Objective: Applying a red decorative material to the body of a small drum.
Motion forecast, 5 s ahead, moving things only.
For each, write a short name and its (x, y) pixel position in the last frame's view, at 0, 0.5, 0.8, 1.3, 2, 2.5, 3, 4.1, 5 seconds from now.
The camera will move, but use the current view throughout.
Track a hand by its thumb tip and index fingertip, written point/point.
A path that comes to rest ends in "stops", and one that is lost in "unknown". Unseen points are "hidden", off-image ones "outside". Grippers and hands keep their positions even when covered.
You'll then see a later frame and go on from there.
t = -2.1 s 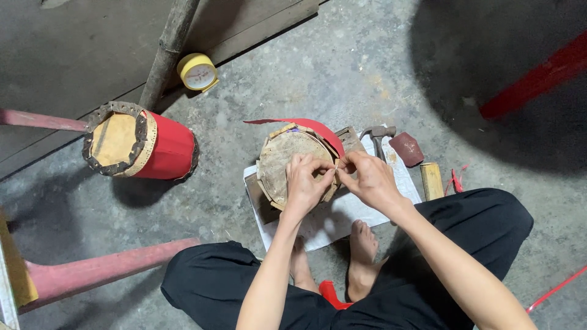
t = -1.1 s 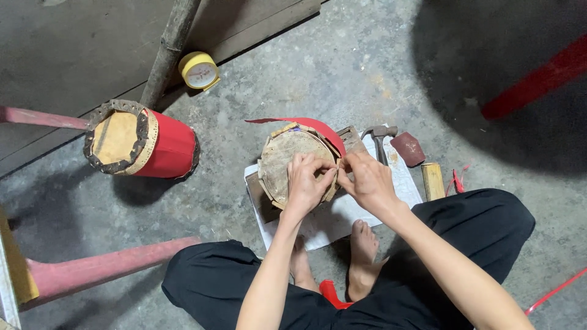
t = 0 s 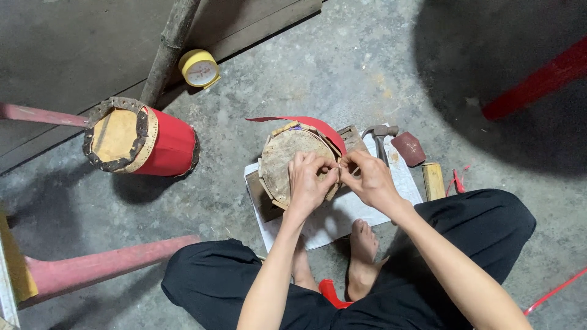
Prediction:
white tape backing strip: hidden hidden hidden hidden hidden (340, 165) (345, 165) (350, 171) (354, 174)
left hand: (337, 171)/(337, 169) (338, 171)/(336, 169) (338, 170)/(336, 169) (338, 172)/(337, 169) (338, 171)/(338, 168) (335, 170)/(338, 167) (338, 170)/(338, 168) (337, 169)/(331, 175) (327, 169)/(321, 173)
right hand: (339, 169)/(345, 169) (339, 169)/(343, 168) (340, 170)/(343, 168) (341, 171)/(344, 169) (341, 170)/(344, 169) (341, 168)/(345, 167) (347, 167)/(352, 168) (365, 175)/(365, 176) (370, 180)/(370, 182)

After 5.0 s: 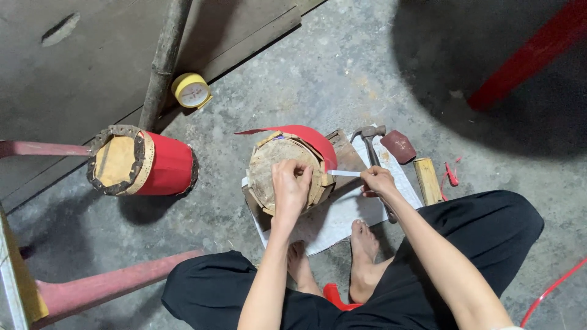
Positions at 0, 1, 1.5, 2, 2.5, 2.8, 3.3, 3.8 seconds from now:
white tape backing strip: (346, 173) (352, 178) (362, 179) (382, 179) (410, 149) (351, 233) (304, 287) (206, 293)
left hand: (313, 170)/(307, 174) (322, 173)/(306, 176) (321, 174)/(306, 176) (319, 172)/(306, 175) (300, 181)/(295, 180) (336, 253)/(306, 197) (289, 324)/(303, 306) outside
right hand: (362, 177)/(362, 179) (385, 182)/(386, 184) (406, 187)/(406, 188) (424, 187)/(430, 191) (436, 146)/(435, 146) (362, 230)/(356, 224) (304, 232)/(305, 225) (291, 235)/(294, 228)

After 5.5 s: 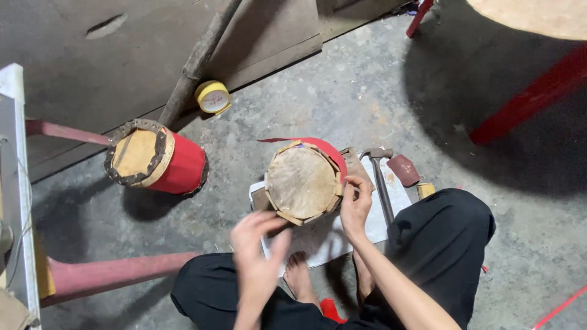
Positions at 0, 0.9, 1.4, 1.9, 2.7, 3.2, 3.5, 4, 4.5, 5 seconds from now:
left hand: (280, 235)/(275, 224) (337, 177)/(330, 181) (338, 177)/(330, 180) (336, 179)/(325, 181) (335, 179)/(326, 179) (336, 179)/(327, 179) (335, 180)/(330, 178) (326, 179)/(328, 176) (324, 186)/(325, 179) (275, 169)/(271, 152)
right hand: (348, 184)/(346, 178) (351, 190)/(343, 178) (347, 190)/(339, 178) (349, 187)/(339, 180) (352, 212)/(352, 203) (357, 195)/(351, 178) (348, 193)/(339, 176) (343, 192)/(337, 180) (339, 181)/(336, 180) (375, 194)/(374, 180)

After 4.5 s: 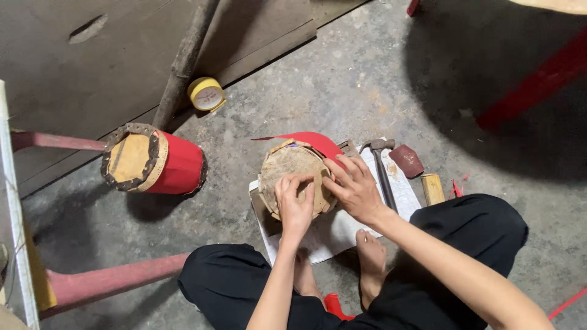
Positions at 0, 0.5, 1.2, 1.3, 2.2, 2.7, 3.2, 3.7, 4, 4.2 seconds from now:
small wooden drum with partly attached red sheet: (299, 176) (299, 176) (297, 181) (298, 181) (282, 181) (274, 182) (260, 184) stops
left hand: (313, 186)/(313, 179) (260, 172)/(255, 155) (257, 180)/(257, 176) (262, 180)/(261, 174) (228, 186)/(241, 184) (219, 188)/(219, 191) (228, 204)/(210, 188) (239, 210)/(212, 192) (238, 208)/(212, 192) (232, 207)/(212, 192)
right hand: (327, 180)/(324, 179) (368, 190)/(366, 175) (335, 206)/(338, 197) (334, 206)/(337, 196) (319, 205)/(321, 189) (321, 187)/(323, 185) (303, 185)/(309, 182) (303, 181)/(309, 178) (305, 178)/(309, 177) (306, 177)/(309, 176)

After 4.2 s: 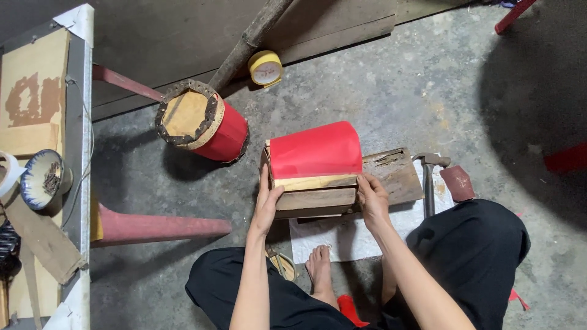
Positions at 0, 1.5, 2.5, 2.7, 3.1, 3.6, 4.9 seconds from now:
left hand: (285, 185)/(266, 166) (281, 177)/(268, 166) (279, 179)/(268, 166) (275, 179)/(268, 167) (276, 178)/(268, 165) (275, 178)/(268, 165) (281, 179)/(271, 165)
right hand: (360, 175)/(360, 175) (359, 176)/(355, 180) (357, 176)/(360, 172) (359, 176)/(360, 171) (368, 175)/(365, 178) (360, 169)/(356, 180) (291, 209)/(291, 185)

